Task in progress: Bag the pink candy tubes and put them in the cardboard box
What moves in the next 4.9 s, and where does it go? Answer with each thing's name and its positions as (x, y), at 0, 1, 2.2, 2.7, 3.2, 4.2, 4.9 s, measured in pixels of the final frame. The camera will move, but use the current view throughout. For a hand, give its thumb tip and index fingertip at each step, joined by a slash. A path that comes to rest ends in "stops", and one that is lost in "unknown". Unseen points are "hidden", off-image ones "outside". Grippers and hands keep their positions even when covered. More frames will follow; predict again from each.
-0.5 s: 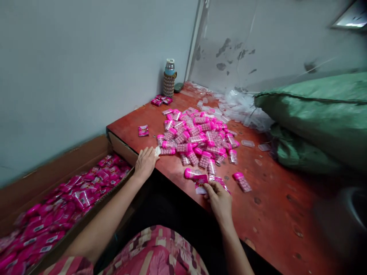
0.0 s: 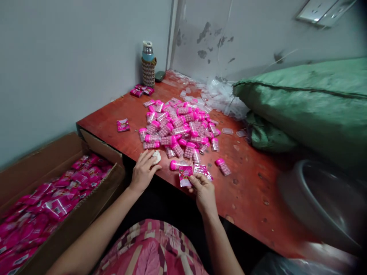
pink-capped candy tube: (223, 167) (223, 167) (223, 167) (224, 165) (227, 168) (198, 187) (202, 189)
pink printed wrapper: (186, 176) (185, 185) (185, 193) (187, 190) (185, 181) (195, 167) (199, 173)
left hand: (160, 166)/(159, 156) (187, 185)/(183, 191) (183, 192)/(186, 190) (189, 189)/(187, 193) (186, 172)/(186, 175) (199, 172)/(197, 174) (206, 182)/(204, 187)
right hand: (191, 176)/(191, 175) (199, 186)/(196, 185) (187, 187)/(188, 194) (226, 167)/(225, 165) (226, 170)/(222, 171) (204, 187)/(197, 189) (202, 190)/(196, 188)

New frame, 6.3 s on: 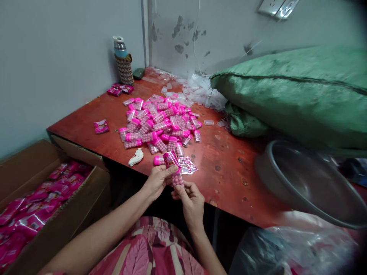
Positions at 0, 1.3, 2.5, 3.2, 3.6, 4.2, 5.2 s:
pink-capped candy tube: (160, 160) (160, 160) (167, 181) (178, 176) (186, 169) hidden (187, 170)
pink printed wrapper: hidden hidden hidden hidden (160, 159) (163, 165) (159, 177)
stack of shiny pink wrappers: (186, 165) (186, 165) (170, 163) (159, 160) stops
left hand: (177, 168)/(178, 171) (154, 168)/(154, 158) (150, 185)/(163, 178) (157, 175)/(163, 164) (159, 166)/(160, 161) (140, 161)/(139, 152) (161, 177)/(160, 182)
right hand: (179, 185)/(179, 182) (183, 180)/(183, 185) (173, 176)/(172, 165) (182, 176)/(180, 170) (190, 172)/(190, 165) (169, 162)/(171, 156) (192, 168)/(193, 164)

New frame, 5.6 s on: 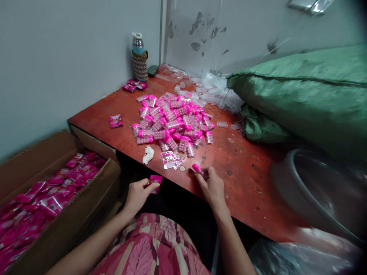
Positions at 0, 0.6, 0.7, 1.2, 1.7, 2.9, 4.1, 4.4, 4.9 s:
pink-capped candy tube: (200, 171) (187, 172) (184, 173) (190, 168) (184, 168) (183, 181) (184, 180) (185, 180) (179, 182)
pink printed wrapper: (155, 183) (158, 182) (164, 182) (173, 175) (169, 181) (177, 166) (184, 164) (183, 166) (172, 164)
left hand: (157, 181)/(153, 189) (156, 181)/(157, 189) (164, 180)/(165, 188) (145, 188)/(144, 183) (169, 180)/(173, 180) (178, 165)/(178, 170) (187, 173)/(186, 176) (187, 175)/(186, 180) (180, 174)/(180, 176)
right hand: (196, 173)/(200, 171) (181, 177)/(183, 175) (174, 178)/(178, 174) (180, 171)/(185, 169) (174, 173)/(178, 171) (183, 186)/(180, 187) (185, 182)/(182, 185) (187, 180)/(182, 185) (182, 189)/(183, 185)

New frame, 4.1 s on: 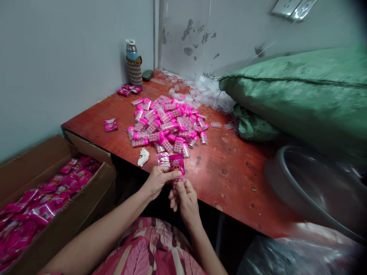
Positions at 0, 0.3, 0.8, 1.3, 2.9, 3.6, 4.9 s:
pink-capped candy tube: (179, 181) (179, 180) (174, 182) (164, 184) hidden hidden hidden
pink printed wrapper: (177, 165) (177, 167) (166, 165) (157, 174) hidden hidden hidden
pink-capped candy tube: (178, 145) (178, 145) (178, 145) (178, 145) (180, 146) hidden (170, 175)
pink printed wrapper: hidden hidden hidden hidden (164, 171) (153, 159) (164, 162)
left hand: (180, 174)/(180, 176) (180, 175)/(180, 180) (173, 175)/(174, 177) (165, 185)/(166, 191) (163, 171)/(165, 175) (152, 158)/(153, 158) (168, 168)/(168, 174)
right hand: (179, 182)/(176, 186) (181, 181)/(177, 186) (176, 190)/(178, 185) (163, 186)/(170, 186) (174, 153)/(177, 154) unknown

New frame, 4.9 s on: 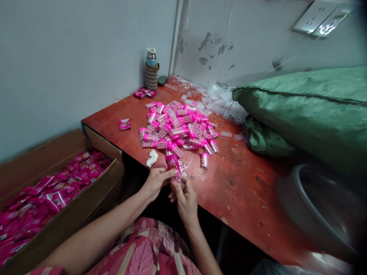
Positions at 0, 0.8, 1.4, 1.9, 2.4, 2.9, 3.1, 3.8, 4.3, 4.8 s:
pink-capped candy tube: (177, 179) (175, 181) (178, 182) (176, 181) (130, 161) hidden hidden hidden hidden hidden
pink printed wrapper: (173, 165) (174, 167) (178, 169) (175, 170) (127, 159) hidden hidden hidden hidden hidden
pink-capped candy tube: (205, 160) (205, 160) (205, 160) (205, 160) (205, 160) (205, 160) (205, 160) (212, 158) (190, 174) (183, 178)
pink printed wrapper: hidden hidden hidden hidden hidden (172, 160) (174, 162) (179, 171) (170, 166) (178, 164)
left hand: (177, 171)/(176, 177) (176, 177)/(178, 183) (177, 176)/(179, 184) (176, 177)/(175, 187) (131, 169)/(144, 166) (172, 168)/(176, 162) (172, 168)/(176, 163) (180, 174)/(180, 175) (169, 163)/(169, 164) (178, 167)/(178, 171)
right hand: (177, 182)/(176, 180) (179, 184)/(179, 185) (182, 185)/(182, 185) (180, 185)/(180, 183) (173, 183)/(175, 182) (181, 182)/(179, 183) (184, 175)/(184, 173) (201, 160)/(205, 160) (191, 180)/(188, 181) (181, 183)/(179, 183)

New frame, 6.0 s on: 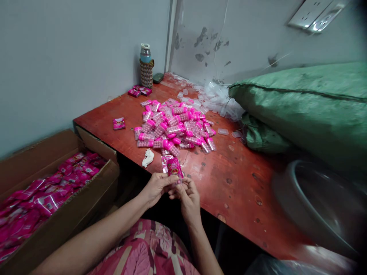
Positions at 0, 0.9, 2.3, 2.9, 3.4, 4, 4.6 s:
pink-capped candy tube: (171, 148) (171, 148) (171, 178) (169, 180) (170, 180) (167, 180) hidden
pink printed wrapper: hidden (170, 161) (156, 163) (167, 163) (168, 167) (166, 166) hidden
left hand: (177, 176)/(177, 183) (168, 168)/(173, 164) (156, 160)/(157, 161) (165, 165)/(166, 166) (171, 170)/(171, 174) (170, 173)/(170, 177) (156, 168)/(157, 159)
right hand: (178, 184)/(179, 179) (181, 175)/(179, 176) (173, 180)/(172, 179) (170, 184)/(171, 183) (171, 183)/(170, 183) (172, 184)/(173, 178) (175, 179)/(173, 182)

